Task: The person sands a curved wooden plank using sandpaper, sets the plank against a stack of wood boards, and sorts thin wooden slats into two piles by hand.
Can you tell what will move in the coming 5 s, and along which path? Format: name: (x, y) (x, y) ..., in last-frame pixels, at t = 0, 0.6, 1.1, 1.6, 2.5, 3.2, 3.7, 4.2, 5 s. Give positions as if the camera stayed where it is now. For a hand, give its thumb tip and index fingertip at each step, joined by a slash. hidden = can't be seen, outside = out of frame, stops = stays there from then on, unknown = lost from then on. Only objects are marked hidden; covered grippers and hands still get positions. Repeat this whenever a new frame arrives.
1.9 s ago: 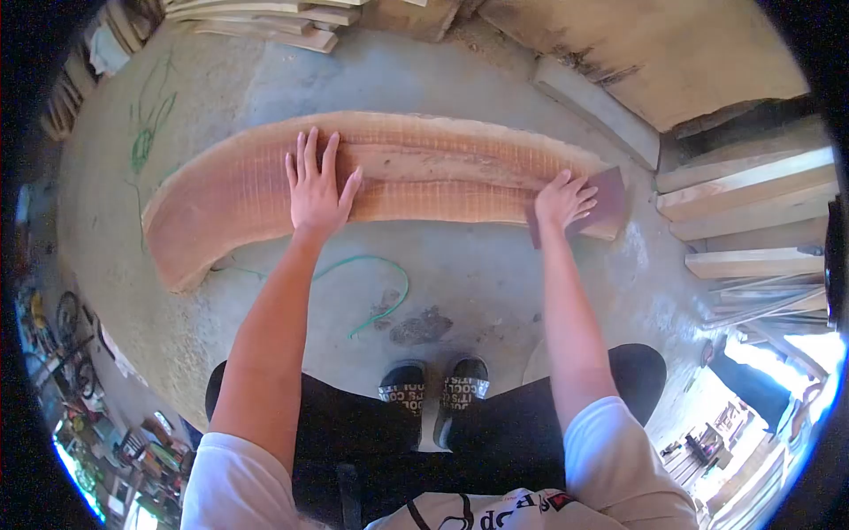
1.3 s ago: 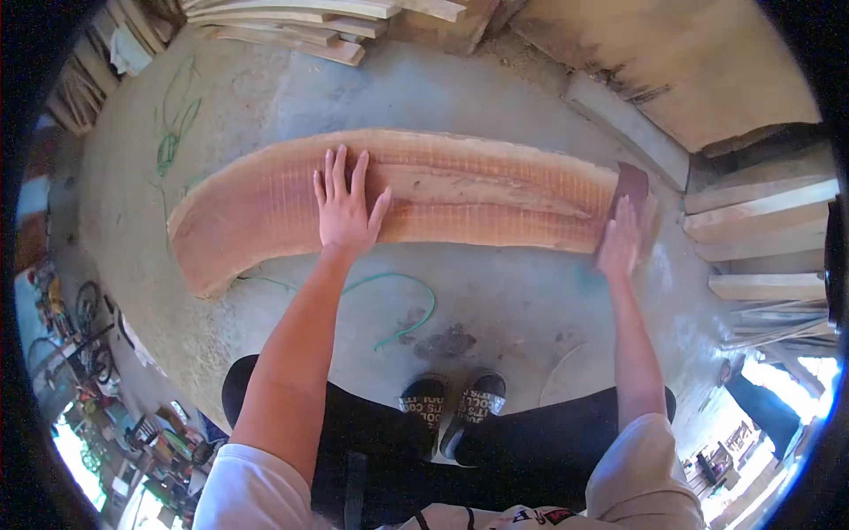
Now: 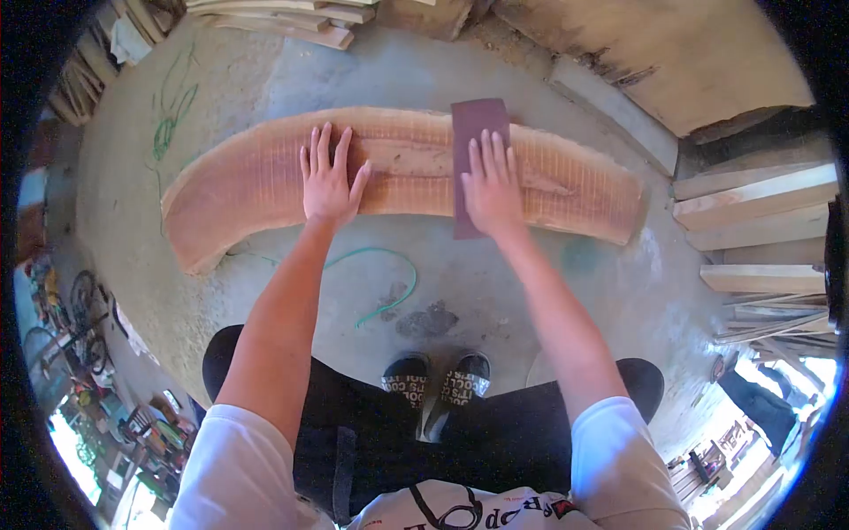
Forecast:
maroon sandpaper sheet: (482, 168) (501, 161) (489, 159) (494, 158) (449, 156) (430, 150) (402, 159) (415, 155) (408, 152)
right hand: (471, 174)/(482, 139) (492, 158)/(504, 127) (476, 152)/(494, 123) (474, 154)/(494, 122) (426, 158)/(444, 121) (400, 162)/(425, 125) (385, 183)/(397, 138) (398, 176)/(409, 132) (384, 164)/(400, 122)

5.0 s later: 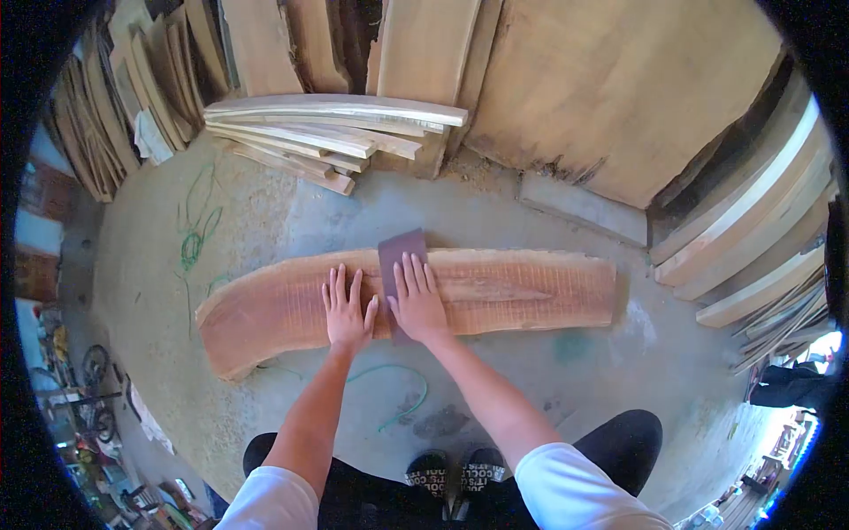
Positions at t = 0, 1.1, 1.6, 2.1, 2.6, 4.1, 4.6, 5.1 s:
maroon sandpaper sheet: (409, 286) (430, 289) (389, 296) (366, 289) (343, 289) (265, 299) (267, 298) (288, 297)
right hand: (390, 297)/(399, 263) (416, 302)/(421, 266) (415, 295)/(424, 258) (475, 289)/(480, 259) stops

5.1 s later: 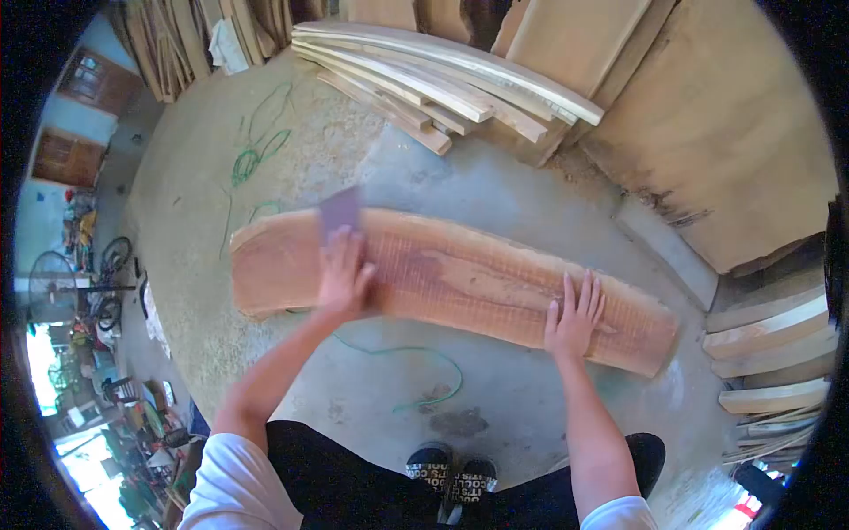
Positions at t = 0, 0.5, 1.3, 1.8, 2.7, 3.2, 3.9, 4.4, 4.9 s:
maroon sandpaper sheet: (344, 249) (315, 248) (335, 245) (361, 239) (369, 259) (510, 290) (519, 298) (534, 297) (557, 300)
left hand: (369, 267)/(354, 234) (320, 251)/(309, 227) (354, 259)/(344, 225) (388, 244)/(372, 208) (380, 273)/(379, 241) (519, 317)/(520, 277) (395, 255)/(387, 220) (395, 254)/(388, 221) unknown

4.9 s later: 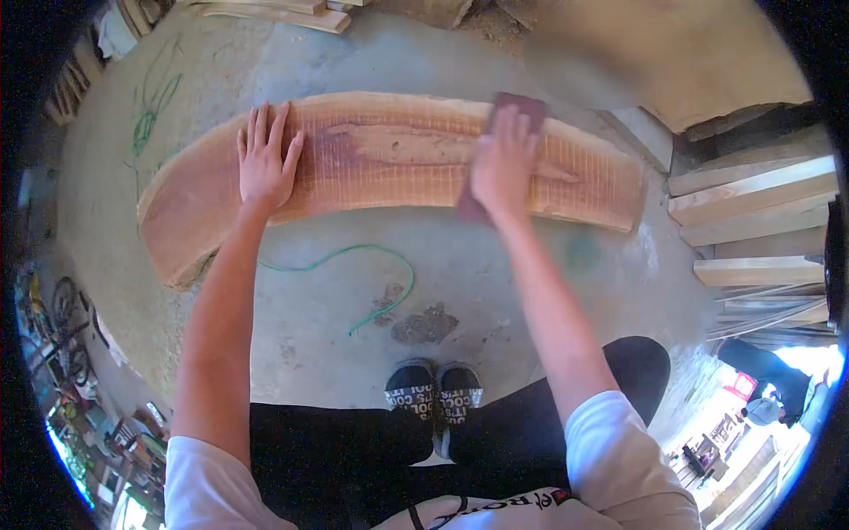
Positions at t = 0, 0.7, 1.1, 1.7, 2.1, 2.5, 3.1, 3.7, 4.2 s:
maroon sandpaper sheet: (501, 159) (620, 200) (570, 174) (613, 202) (605, 212) (615, 202) (634, 191) stops
right hand: (486, 137)/(507, 110) (619, 172)/(634, 162) (560, 163)/(573, 137) (613, 178)/(631, 169) (620, 179)/(622, 159) (601, 246)/(607, 189) (568, 233)/(594, 175) (569, 222)/(591, 166) (565, 237)/(590, 182)

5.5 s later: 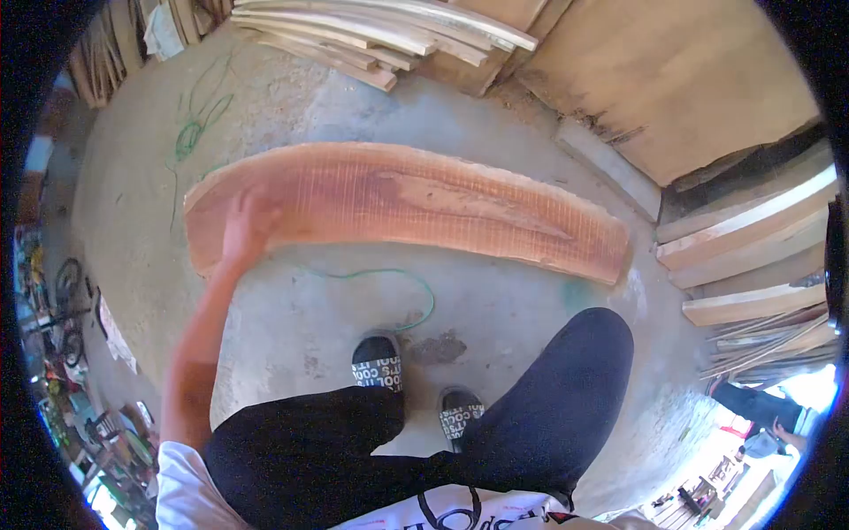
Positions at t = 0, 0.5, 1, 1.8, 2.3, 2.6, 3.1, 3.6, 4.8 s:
curved wooden plank: (406, 196) (406, 196) (406, 196) (406, 196) (403, 198) (399, 197) (407, 193) (408, 191) (417, 247)
left hand: (276, 216)/(262, 188) (191, 239)/(169, 252) (191, 241)/(207, 237) (196, 250)/(209, 246) (197, 254)/(208, 248) (200, 265)/(212, 259) (199, 264)/(214, 256) (192, 261)/(209, 258) (128, 193)/(142, 190)
right hand: (574, 394)/(582, 375) (578, 444)/(584, 430) (578, 478)/(585, 469) (590, 476)/(594, 481) (655, 333)/(653, 333) (640, 239)/(621, 241) (610, 242)/(616, 257) (620, 243)/(613, 245) (654, 247)/(657, 261)

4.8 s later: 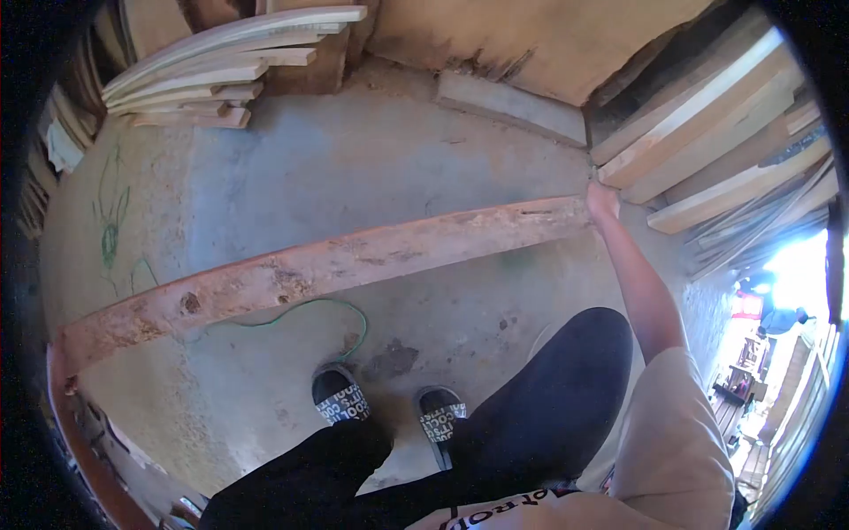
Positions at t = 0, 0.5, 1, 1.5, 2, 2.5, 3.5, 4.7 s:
curved wooden plank: (342, 261) (328, 264) (314, 247) (319, 239) (322, 220) (327, 217) (327, 254) (337, 289)
left hand: (71, 349)/(80, 336) (53, 344)/(54, 317) (43, 297)/(49, 283) (50, 284)/(55, 268) (56, 232)/(52, 245) (60, 217)/(54, 227) (103, 214)/(93, 219) (123, 218)/(109, 233)
right hand: (591, 185)/(599, 197) (594, 186)/(583, 185) (597, 188)/(593, 189) (601, 193)/(595, 191) (603, 203)/(598, 200) (601, 185)/(598, 189) (575, 175)/(582, 186) (560, 173)/(570, 192)

